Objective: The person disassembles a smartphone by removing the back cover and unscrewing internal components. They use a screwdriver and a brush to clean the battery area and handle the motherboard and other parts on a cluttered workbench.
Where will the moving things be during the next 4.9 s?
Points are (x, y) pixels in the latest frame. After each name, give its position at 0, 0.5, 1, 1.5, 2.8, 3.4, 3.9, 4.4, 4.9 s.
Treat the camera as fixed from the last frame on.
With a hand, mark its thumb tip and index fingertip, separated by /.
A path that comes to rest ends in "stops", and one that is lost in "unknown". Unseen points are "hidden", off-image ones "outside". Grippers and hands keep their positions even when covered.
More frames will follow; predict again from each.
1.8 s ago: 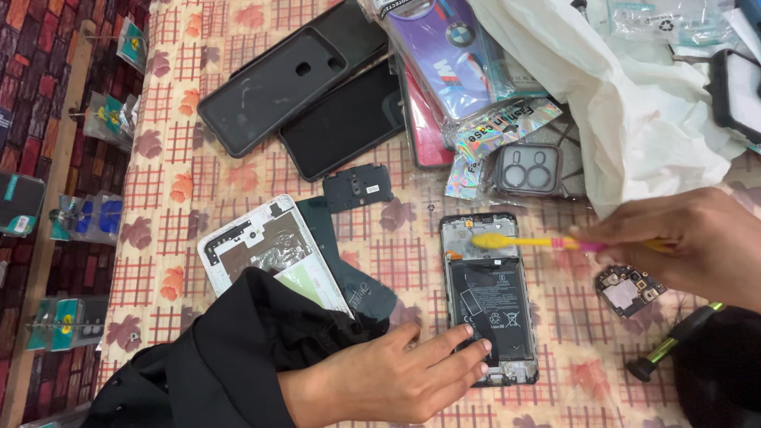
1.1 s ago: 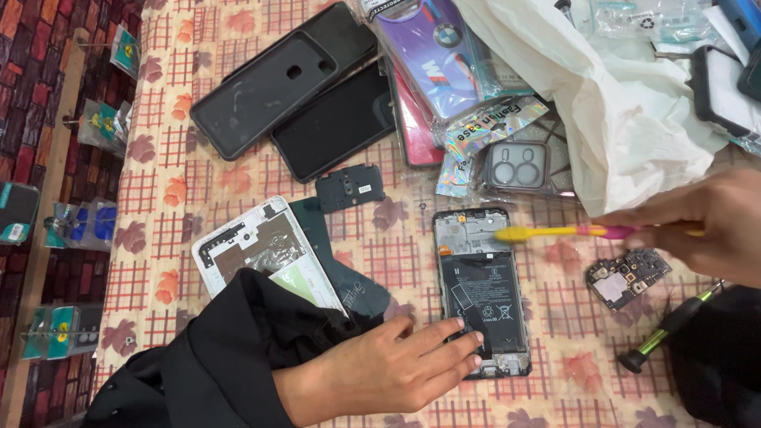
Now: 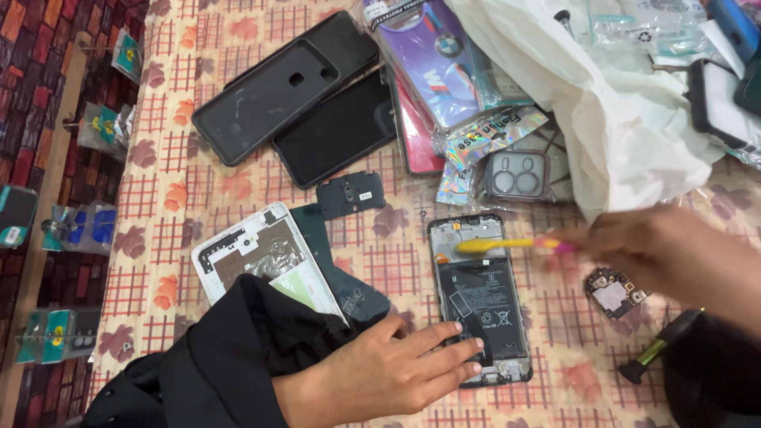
yellow and pink toothbrush: (552, 244) (530, 261) (535, 243) (538, 256) (541, 363) (581, 324) (595, 363) (570, 330) (566, 327)
left hand: (445, 379)/(468, 362) (449, 377)/(456, 356) (446, 367)/(459, 356) (449, 380)/(458, 357) (449, 394)/(460, 349) (450, 389)/(459, 346) (448, 386)/(461, 342) stops
right hand: (580, 265)/(546, 248) (584, 278)/(538, 259) (582, 262)/(545, 238) (589, 269)/(556, 244) (578, 360)/(556, 347) (614, 336)/(581, 326) (624, 359)/(590, 355) (608, 327)/(573, 320) (597, 330)/(563, 320)

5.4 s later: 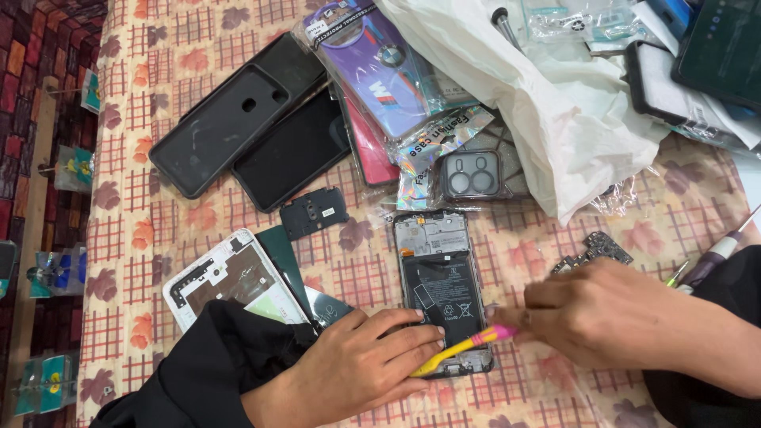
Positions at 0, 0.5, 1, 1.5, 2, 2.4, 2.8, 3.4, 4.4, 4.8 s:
yellow and pink toothbrush: (490, 334) (507, 345) (511, 323) (539, 322) (541, 317) (558, 314) (496, 341) (528, 320) (608, 252) (613, 297)
right hand: (548, 361)/(512, 316) (537, 352)/(524, 339) (546, 323)/(547, 313) (568, 330)/(541, 320) (571, 325)/(544, 314) (592, 316)/(560, 304) (549, 345)/(522, 323) (577, 327)/(557, 312) (681, 202)/(651, 189) (630, 264)/(598, 244)

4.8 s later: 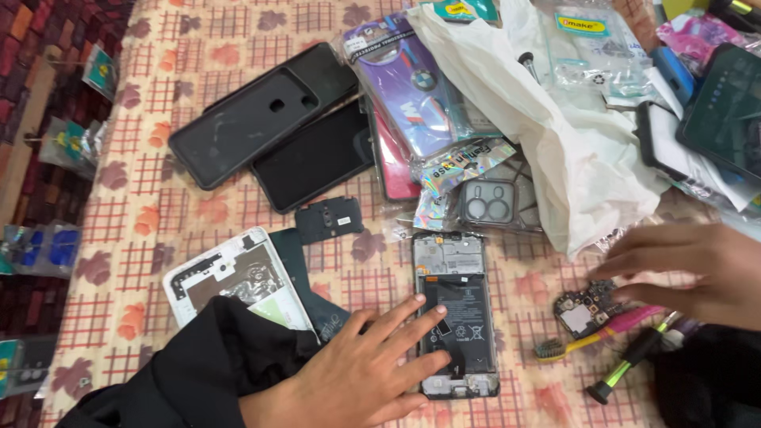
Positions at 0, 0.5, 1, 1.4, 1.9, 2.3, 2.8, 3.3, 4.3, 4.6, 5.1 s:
phone motherboard: (590, 307) (589, 311) (550, 269) (449, 269) (459, 269) (460, 268) (459, 269) (458, 269) (458, 274) (444, 287) (446, 289)
opened smartphone with exposed battery: (455, 315) (461, 318) (471, 334) (469, 334) (471, 335) (471, 335) (471, 335) (471, 335) (471, 335) (458, 349) (457, 352)
left hand: (423, 408)/(443, 357) (420, 414)/(448, 371) (429, 425)/(458, 391) (435, 424)/(460, 392) (436, 426)/(459, 391) (436, 427)/(459, 389) outside/(458, 388) outside/(457, 390) (409, 328)/(412, 313) (381, 268)/(385, 244) (343, 234)/(335, 188)
right hand: (620, 300)/(592, 278) (616, 319)/(590, 289) (596, 268)/(596, 240) (487, 267)/(485, 241) (487, 284)/(490, 261) (487, 286)/(486, 259) (479, 284)/(479, 258) (477, 285)/(477, 260) (481, 293)/(473, 264) (466, 307)/(460, 282) (468, 311)/(459, 280)

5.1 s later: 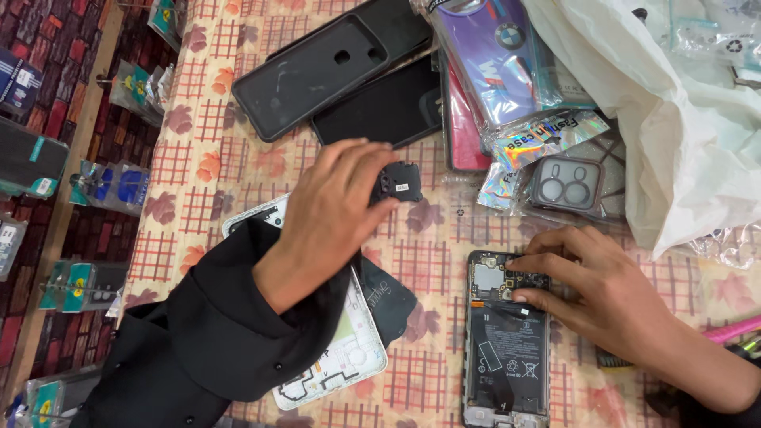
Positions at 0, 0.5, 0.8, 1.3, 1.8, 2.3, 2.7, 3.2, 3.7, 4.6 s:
black plastic motherboard cover: (390, 182) (390, 185) (416, 235) (507, 313) (510, 280) (511, 261) (481, 237) (488, 236) stops
left hand: (394, 205)/(390, 155) (388, 213)/(393, 144) (414, 262)/(422, 201) (473, 370)/(483, 301) (458, 324)/(476, 301) (447, 307)/(468, 273) (444, 292)/(451, 239) (444, 297)/(455, 241) stops
right hand: (523, 299)/(516, 266) (526, 298)/(522, 267) (546, 274)/(547, 263) (556, 343)/(541, 330) (546, 296)/(572, 313) (552, 286)/(558, 288) (553, 311)/(536, 306) (550, 313)/(537, 304) (545, 310)/(543, 305) (551, 304)/(535, 298)

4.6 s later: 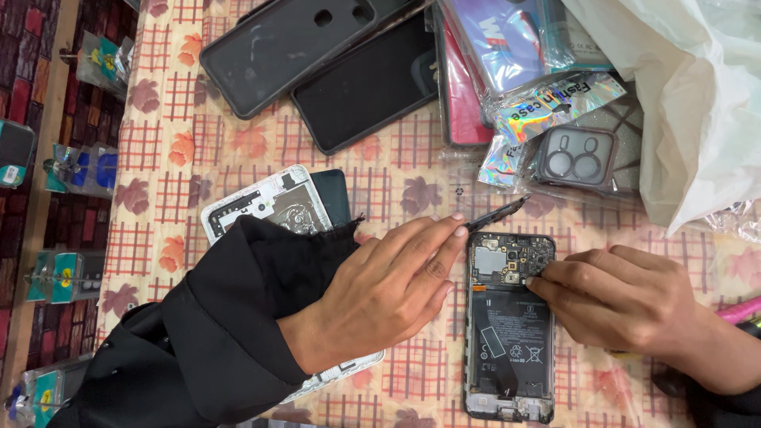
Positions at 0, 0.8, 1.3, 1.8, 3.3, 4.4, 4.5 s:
black plastic motherboard cover: (492, 216) (393, 215) (326, 179) stops
left hand: (442, 285)/(456, 227) (379, 203)/(410, 170) (405, 227)/(408, 208) (467, 341)/(477, 291) (451, 339)/(475, 289) (462, 334)/(479, 278) (457, 334)/(476, 278)
right hand: (556, 286)/(539, 281) (552, 300)/(531, 279) (555, 294)/(537, 280) (557, 298)/(533, 278) (545, 287)/(530, 274) (635, 296)/(609, 259) (649, 336)/(613, 272)

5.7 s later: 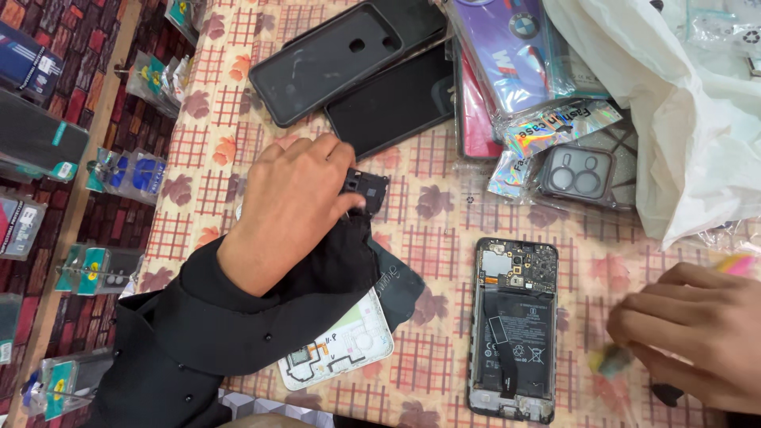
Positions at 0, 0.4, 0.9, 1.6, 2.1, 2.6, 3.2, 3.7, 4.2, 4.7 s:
yellow and pink toothbrush: (678, 307) (710, 267) (672, 232) (745, 276) (745, 276) (745, 276) (745, 276) (745, 276) hidden hidden
black plastic motherboard cover: (358, 188) (439, 214) (473, 249) (511, 270) (511, 276) (520, 268) (520, 263) (521, 266) (523, 265) (540, 286)
left hand: (359, 199)/(340, 168) (424, 225)/(430, 209) (455, 264)/(453, 260) (502, 289)/(487, 294) (493, 312)/(503, 305) (487, 324)/(500, 298) (491, 317)/(503, 292) (497, 322)/(501, 271) (491, 310)/(516, 269) (495, 314)/(520, 271)
right hand: (637, 353)/(620, 337) (729, 259)/(727, 249) (663, 258)/(650, 210) (578, 301)/(571, 265) (545, 305)/(542, 270) (556, 307)/(552, 274) (557, 302)/(545, 265) (559, 299)/(541, 262) (523, 246)/(506, 231) (468, 228)/(475, 223)

